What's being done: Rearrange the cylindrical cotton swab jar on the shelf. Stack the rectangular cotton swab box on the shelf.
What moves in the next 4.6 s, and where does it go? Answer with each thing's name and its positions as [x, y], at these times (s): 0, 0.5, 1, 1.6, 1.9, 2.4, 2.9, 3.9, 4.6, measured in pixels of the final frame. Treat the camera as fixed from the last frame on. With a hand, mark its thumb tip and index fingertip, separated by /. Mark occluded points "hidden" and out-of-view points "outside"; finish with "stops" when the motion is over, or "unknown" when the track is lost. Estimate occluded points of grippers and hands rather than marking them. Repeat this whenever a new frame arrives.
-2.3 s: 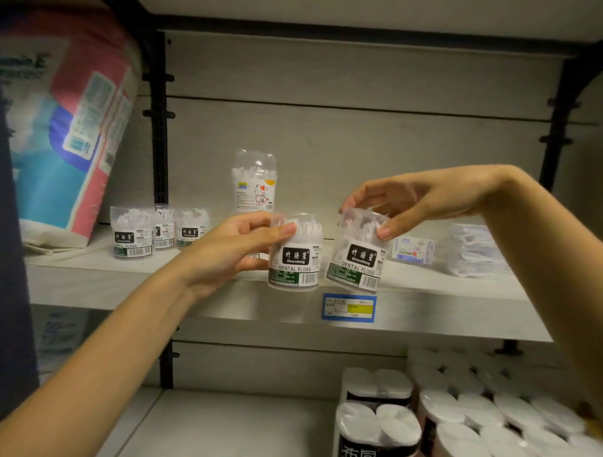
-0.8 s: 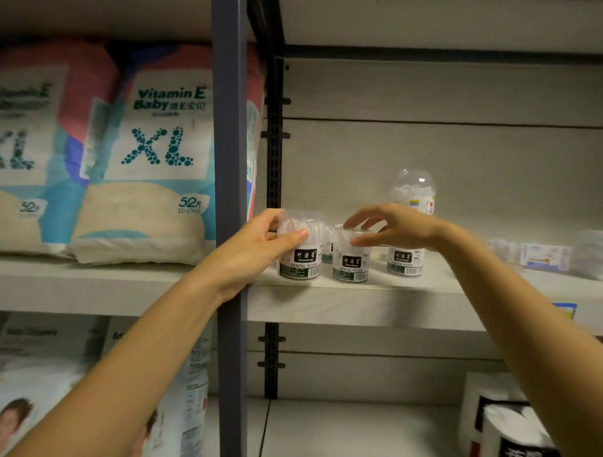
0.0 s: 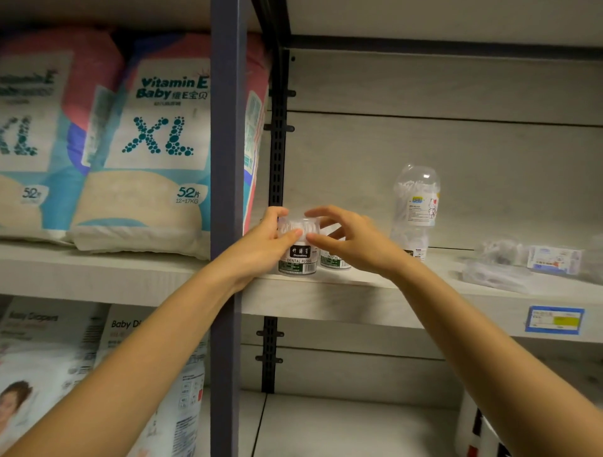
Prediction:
clear rectangular box with purple label: [497, 276] [497, 276] [497, 276] [495, 275] [518, 252] [555, 251] [591, 253] outside hidden
left hand: [302, 224]/[293, 204] [303, 229]/[300, 206] [385, 254]/[396, 267] [475, 255]/[481, 251] [507, 244]/[489, 237] [538, 260]/[545, 238] [590, 274]/[563, 233] outside [541, 259]/[540, 264]
right hand: [306, 233]/[302, 210] [305, 237]/[304, 213] [427, 264]/[422, 263] [512, 285]/[497, 265] [534, 271]/[528, 227] [593, 260]/[545, 242] outside/[594, 232] outside [567, 235]/[551, 228]

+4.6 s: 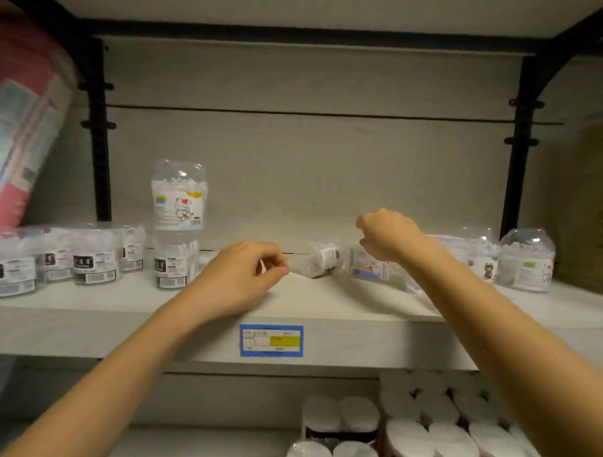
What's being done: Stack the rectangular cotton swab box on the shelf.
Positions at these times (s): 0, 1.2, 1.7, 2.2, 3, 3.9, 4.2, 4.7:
clear rectangular box with purple label: [370, 264] [248, 298] [282, 302] [480, 253] [469, 281] stops
clear rectangular box with purple label: [207, 260] [207, 260] [207, 260] [207, 260] [207, 260] [235, 256] [245, 254] [268, 258]
left hand: [288, 266]/[293, 271] [220, 330]/[225, 253] [257, 333]/[256, 254] [465, 259]/[437, 236] [407, 259]/[402, 264] [148, 274]/[152, 281] [149, 269]/[155, 274] [214, 287]/[219, 221]
right hand: [370, 236]/[364, 228] [241, 279]/[227, 263] [301, 347]/[302, 260] [520, 269]/[496, 231] [473, 280]/[475, 273] [194, 271]/[232, 243] [214, 254]/[243, 246] [223, 222]/[256, 250]

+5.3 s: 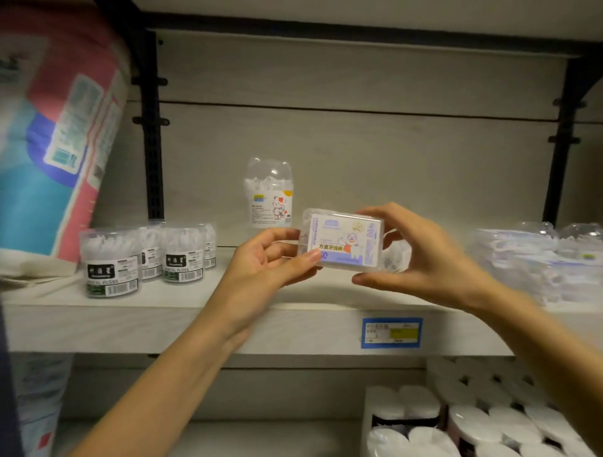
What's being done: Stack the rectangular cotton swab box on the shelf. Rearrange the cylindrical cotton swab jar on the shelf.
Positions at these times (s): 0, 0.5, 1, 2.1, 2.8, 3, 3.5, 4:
clear rectangular box with purple label: [342, 239] [351, 253] [553, 258] [562, 247] stops
domed clear jar with dark cartoon figure: [396, 255] [396, 255] [396, 255] [396, 255] [396, 255] [384, 255] [372, 242] [379, 237]
left hand: [319, 259]/[309, 230] [335, 289]/[324, 223] [542, 287]/[497, 229] [466, 259]/[462, 261] [353, 258]/[349, 261] [350, 257]/[345, 260] [388, 243]/[355, 237] [381, 251]/[375, 245]
right hand: [351, 279]/[350, 214] [369, 286]/[366, 212] [563, 288]/[555, 223] [598, 239]/[581, 231] [370, 234]/[395, 239] [360, 241]/[380, 245] [349, 214]/[370, 206] [397, 288]/[385, 185]

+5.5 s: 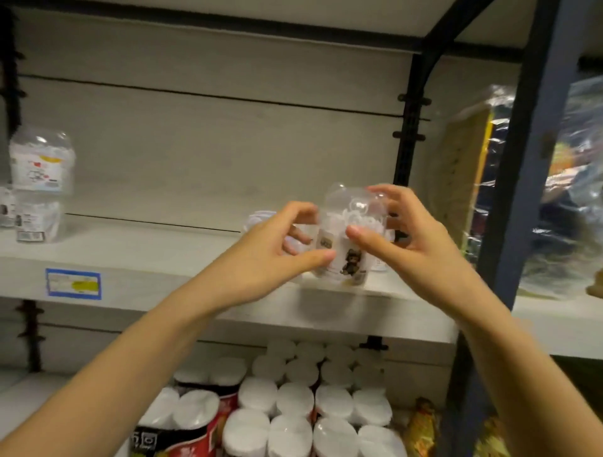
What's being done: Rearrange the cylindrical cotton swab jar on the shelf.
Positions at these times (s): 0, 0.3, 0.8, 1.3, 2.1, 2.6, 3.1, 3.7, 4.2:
domed clear jar with dark cartoon figure: [350, 236] [347, 245] [335, 247] hidden hidden hidden hidden hidden hidden
domed clear jar with white cartoon cat: [41, 162] [41, 162] [41, 162] [41, 162] [41, 162] [29, 150] outside [44, 236] [315, 246]
left hand: [340, 252]/[333, 209] [335, 208]/[355, 194] [321, 221]/[344, 212] [217, 229]/[218, 234] outside [15, 148]/[29, 145] outside [28, 245]/[83, 218] [314, 249]/[313, 223]
right hand: [351, 227]/[360, 181] [341, 232]/[352, 203] [338, 239]/[342, 212] [258, 241]/[257, 238] [23, 171]/[35, 169] [59, 174]/[52, 154] outside [37, 230]/[98, 193] [315, 229]/[333, 202]

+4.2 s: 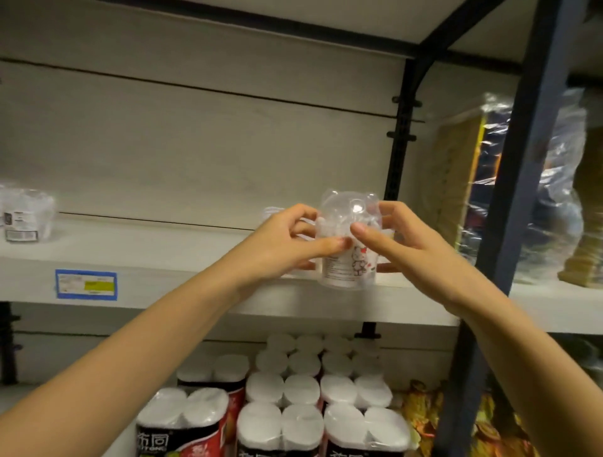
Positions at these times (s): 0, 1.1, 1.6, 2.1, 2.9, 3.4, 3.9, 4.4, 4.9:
round dental floss jar with black and green label: [28, 217] [28, 217] [28, 217] [28, 217] [33, 215] outside outside outside outside
domed clear jar with white cartoon cat: [349, 239] [398, 246] [397, 244] hidden hidden hidden hidden hidden hidden
left hand: [352, 242]/[339, 218] [367, 236]/[393, 218] [358, 229]/[367, 232] [77, 230]/[84, 232] outside outside outside outside outside
right hand: [356, 224]/[358, 199] [403, 237]/[398, 204] [382, 242]/[380, 240] [151, 255]/[146, 254] outside/[42, 185] outside outside outside outside

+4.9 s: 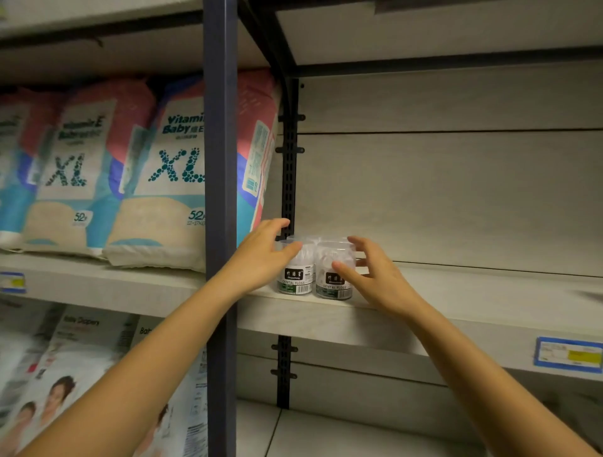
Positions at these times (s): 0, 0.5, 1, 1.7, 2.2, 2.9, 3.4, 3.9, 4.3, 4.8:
round dental floss jar with black and green label: [296, 268] [296, 266] [382, 238] [469, 288] [447, 279] stops
round dental floss jar with black and green label: [335, 264] [335, 264] [335, 264] [335, 264] [335, 264] [335, 262] [398, 222] [515, 292] [484, 283] [487, 283]
round dental floss jar with black and green label: [305, 262] [305, 262] [305, 262] [305, 262] [305, 262] [301, 260] [351, 219] [458, 286] [441, 280] [441, 281]
round dental floss jar with black and green label: [334, 270] [334, 270] [429, 240] [511, 291] [494, 290] [494, 290] [494, 290] hidden hidden hidden
left hand: [302, 237]/[292, 211] [307, 261]/[291, 233] [411, 231]/[370, 201] [490, 269]/[460, 244] [472, 263]/[434, 231] [310, 244]/[300, 232] [372, 198]/[354, 179] [487, 262]/[452, 233] [463, 261]/[436, 241] [453, 275]/[443, 243]
right hand: [332, 262]/[345, 232] [332, 263]/[346, 236] [434, 229]/[442, 198] [521, 277]/[501, 246] [509, 276]/[490, 236] [326, 251]/[337, 234] [391, 205]/[390, 177] [515, 272]/[498, 238] [483, 267]/[478, 242] [487, 275]/[480, 246]

